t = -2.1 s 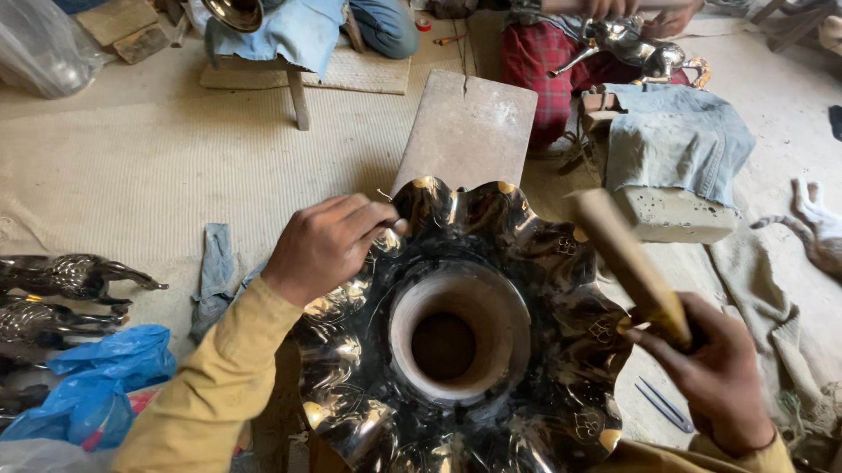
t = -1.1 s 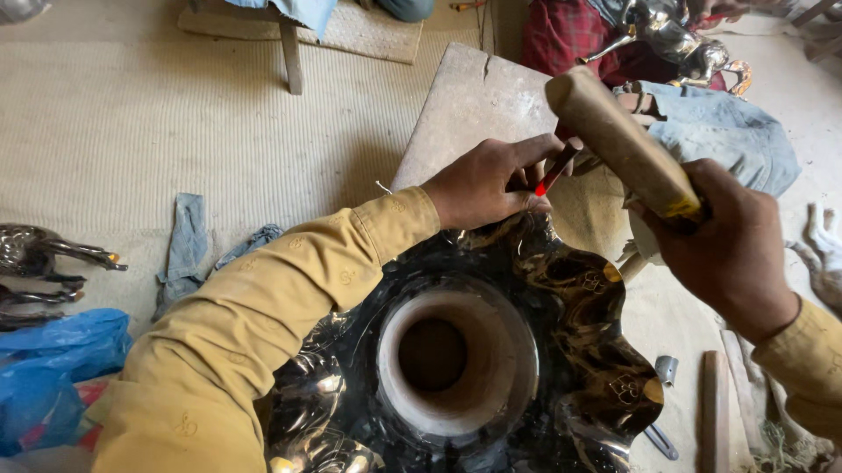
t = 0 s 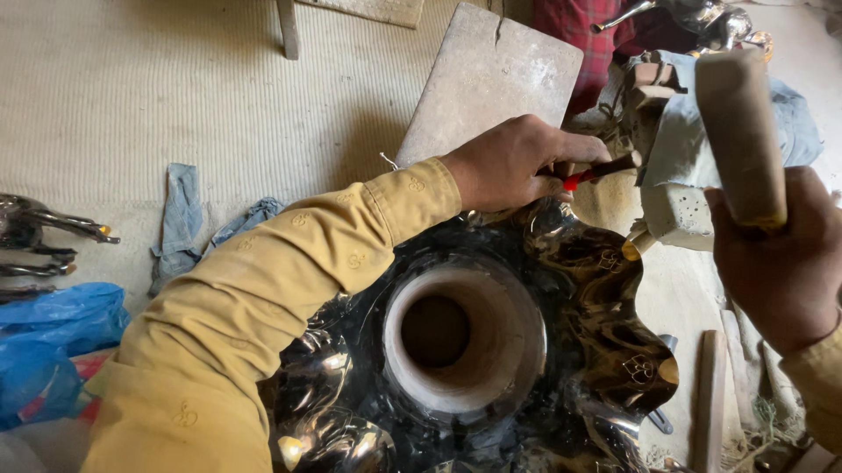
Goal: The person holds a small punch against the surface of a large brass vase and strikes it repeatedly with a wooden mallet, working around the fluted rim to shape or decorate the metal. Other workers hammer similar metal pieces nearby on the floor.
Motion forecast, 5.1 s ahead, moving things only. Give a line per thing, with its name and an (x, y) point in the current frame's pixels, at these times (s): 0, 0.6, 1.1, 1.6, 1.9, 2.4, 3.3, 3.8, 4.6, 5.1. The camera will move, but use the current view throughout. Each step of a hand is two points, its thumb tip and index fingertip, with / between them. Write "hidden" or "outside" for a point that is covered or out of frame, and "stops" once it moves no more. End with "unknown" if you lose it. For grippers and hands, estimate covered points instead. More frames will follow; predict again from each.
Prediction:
wooden mallet stick: (743, 142) (690, 196) (661, 194) (693, 146) (691, 128) (650, 124) (568, 68) (573, 77) (635, 83) (624, 116)
small metal punch with red band: (599, 171) (597, 197) (577, 200) (573, 150) (565, 143) (566, 148) (504, 135) (515, 134) (562, 145) (551, 152)
left hand: (572, 201)/(614, 158) (568, 205)/(614, 186) (566, 204)/(598, 195) (571, 191)/(592, 157) (559, 187)/(573, 131) (560, 187)/(572, 141) (533, 168)/(510, 150) (544, 166)/(522, 141) (566, 181)/(572, 146) (563, 185)/(555, 149)
right hand: (711, 207)/(743, 203) (722, 210)/(742, 215) (716, 207)/(731, 208) (704, 193)/(733, 198) (702, 190)/(733, 179) (722, 153)/(738, 146) (665, 62)/(662, 54) (673, 101)/(669, 76) (702, 137)/(705, 125) (725, 139)/(715, 130)

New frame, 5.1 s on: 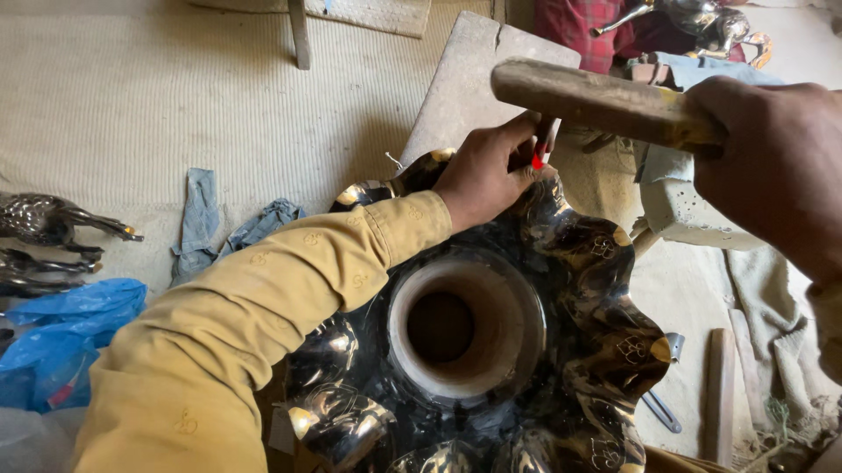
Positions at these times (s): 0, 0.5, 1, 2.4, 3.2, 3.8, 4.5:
wooden mallet stick: (612, 105) (617, 72) (596, 126) (702, 138) (736, 208) (676, 222) (689, 147)
small metal punch with red band: (545, 142) (532, 143) (529, 157) (598, 170) (610, 193) (603, 202) (556, 152)
left hand: (558, 173)/(549, 139) (552, 178)/(535, 156) (548, 179)/(526, 159) (574, 190)/(599, 165) (576, 196)/(604, 193) (578, 193)/(609, 190) (553, 187)/(571, 134)
right hand: (706, 123)/(697, 115) (698, 118)/(699, 128) (689, 141)/(691, 137) (691, 208)/(718, 200) (679, 241)/(692, 244) (676, 242)/(692, 254) (682, 202)/(705, 193)

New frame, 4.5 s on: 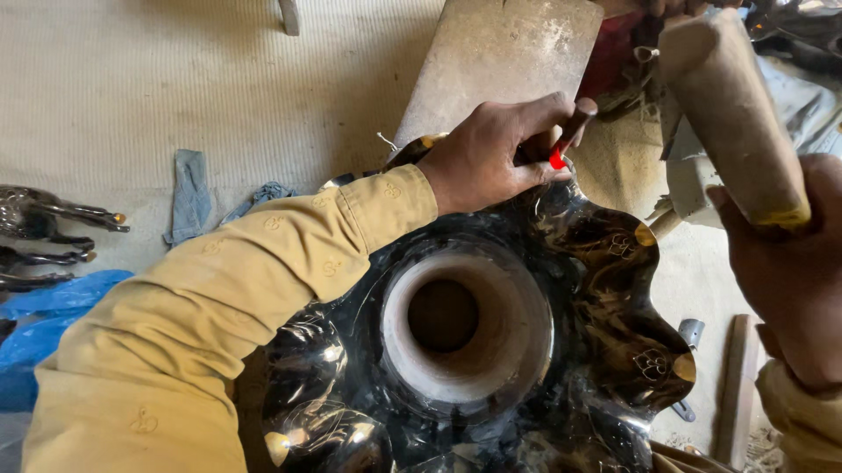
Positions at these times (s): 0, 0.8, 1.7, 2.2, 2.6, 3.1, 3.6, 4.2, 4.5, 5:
wooden mallet stick: (737, 125) (764, 202) (692, 187) (754, 163) (749, 98) (662, 57) (606, 83) (600, 86) (603, 68) (626, 83)
small metal punch with red band: (571, 134) (617, 196) (603, 194) (557, 118) (564, 130) (548, 124) (531, 130) (531, 135) (532, 131) (555, 131)
left hand: (566, 176)/(589, 113) (587, 196)/(625, 191) (578, 192)/(614, 182) (560, 165)/(580, 99) (563, 170)/(587, 102) (561, 162)/(556, 132) (554, 163)/(530, 141) (554, 167)/(529, 143) (555, 174)/(533, 147) (565, 166)/(562, 126)
right hand: (722, 192)/(753, 183) (729, 218)/(745, 213) (717, 223)/(736, 233) (725, 224)/(763, 240) (758, 173)/(782, 173) (741, 124)/(744, 107) (731, 93)/(722, 93) (710, 100)/(708, 86) (724, 101)/(720, 92) (737, 111)/(734, 112)

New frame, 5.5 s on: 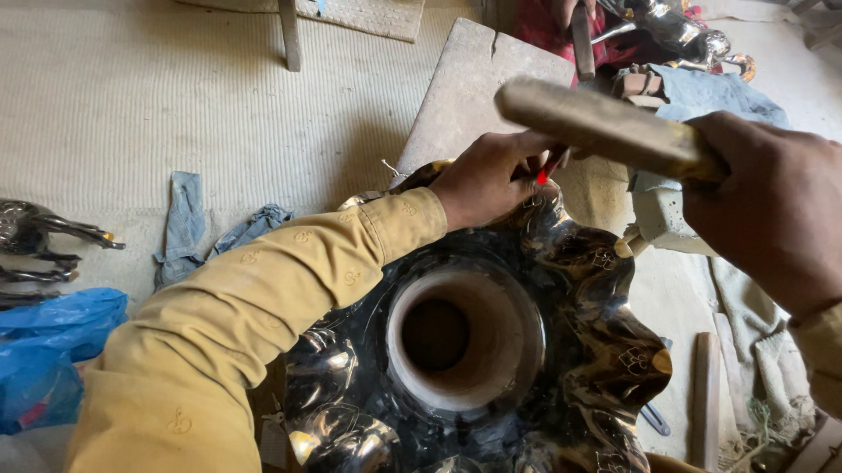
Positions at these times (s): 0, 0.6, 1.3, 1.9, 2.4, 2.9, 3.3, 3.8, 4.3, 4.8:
wooden mallet stick: (612, 131) (632, 127) (645, 219) (659, 188) (654, 148) (601, 85) (544, 91) (571, 96) (623, 113) (705, 155)
small metal punch with red band: (549, 166) (549, 160) (566, 206) (580, 169) (568, 157) (528, 132) (493, 146) (537, 146) (558, 153) (597, 174)
left hand: (556, 189)/(570, 151) (550, 189)/(558, 154) (560, 205)/(594, 205) (561, 184)/(606, 147) (565, 184)/(582, 143) (550, 169)/(538, 141) (527, 168)/(507, 157) (555, 177)/(539, 148) (560, 181)/(573, 127) (572, 196)/(593, 169)
right hand: (692, 157)/(696, 157) (706, 164)/(710, 156) (672, 223)/(688, 223) (661, 217)/(689, 214) (698, 195)/(709, 186) (709, 113)/(701, 113) (661, 88)/(650, 83) (680, 124)/(672, 94) (721, 150)/(708, 141) (699, 213)/(717, 205)

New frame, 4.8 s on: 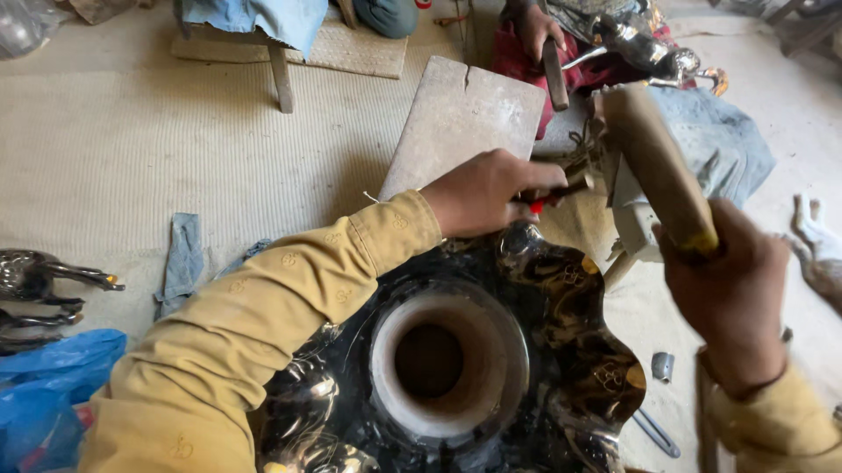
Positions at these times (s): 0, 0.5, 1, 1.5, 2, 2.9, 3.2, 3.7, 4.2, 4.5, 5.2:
wooden mallet stick: (660, 171) (647, 246) (626, 272) (689, 246) (616, 227) (569, 104) (566, 124) (617, 130) (601, 164) (632, 154) (644, 159)
small metal punch with red band: (559, 194) (574, 236) (562, 248) (542, 177) (525, 165) (501, 149) (506, 157) (524, 164) (525, 176) (531, 180) (529, 184)
left hand: (539, 217)/(555, 190) (551, 229)/(561, 233) (542, 230)/(559, 238) (537, 187)/(554, 171) (366, 297)/(374, 281) (503, 191)/(511, 130) (507, 194)/(512, 138) (512, 201)/(528, 154) (514, 205)/(536, 170) stops
right hand: (661, 226)/(677, 218) (644, 264)/(655, 281) (630, 254)/(648, 262) (623, 264)/(637, 255) (584, 284)/(589, 275) (589, 177)/(616, 157) (583, 182)/(606, 162) (625, 187)/(640, 175) (643, 197)/(655, 187) (635, 193)/(656, 187) (633, 198)/(653, 200)

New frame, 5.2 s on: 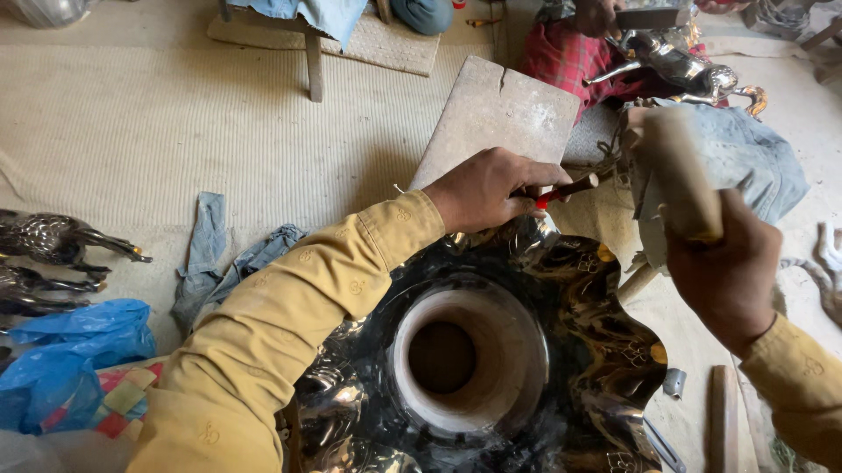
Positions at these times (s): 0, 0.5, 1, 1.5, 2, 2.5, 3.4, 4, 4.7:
wooden mallet stick: (682, 176) (618, 205) (641, 198) (648, 122) (598, 124) (596, 94) (562, 164) (551, 165) (590, 151)
small metal punch with red band: (566, 192) (544, 211) (550, 181) (530, 163) (522, 164) (516, 174) (509, 193) (504, 196) (514, 176)
left hand: (543, 215)/(573, 180) (539, 221)/(568, 207) (546, 202)/(566, 178) (538, 199)/(547, 147) (533, 201)/(526, 173) (533, 203)/(523, 174) (527, 209)/(510, 192) (524, 210)/(506, 196) (528, 207)/(518, 167)
right hand: (667, 214)/(687, 217) (664, 218)/(682, 224) (656, 219)/(673, 216) (654, 186)/(684, 171) (680, 164)/(675, 151) (651, 155)/(659, 144) (654, 175)/(651, 174) (647, 183)/(648, 178) (668, 195)/(659, 170)

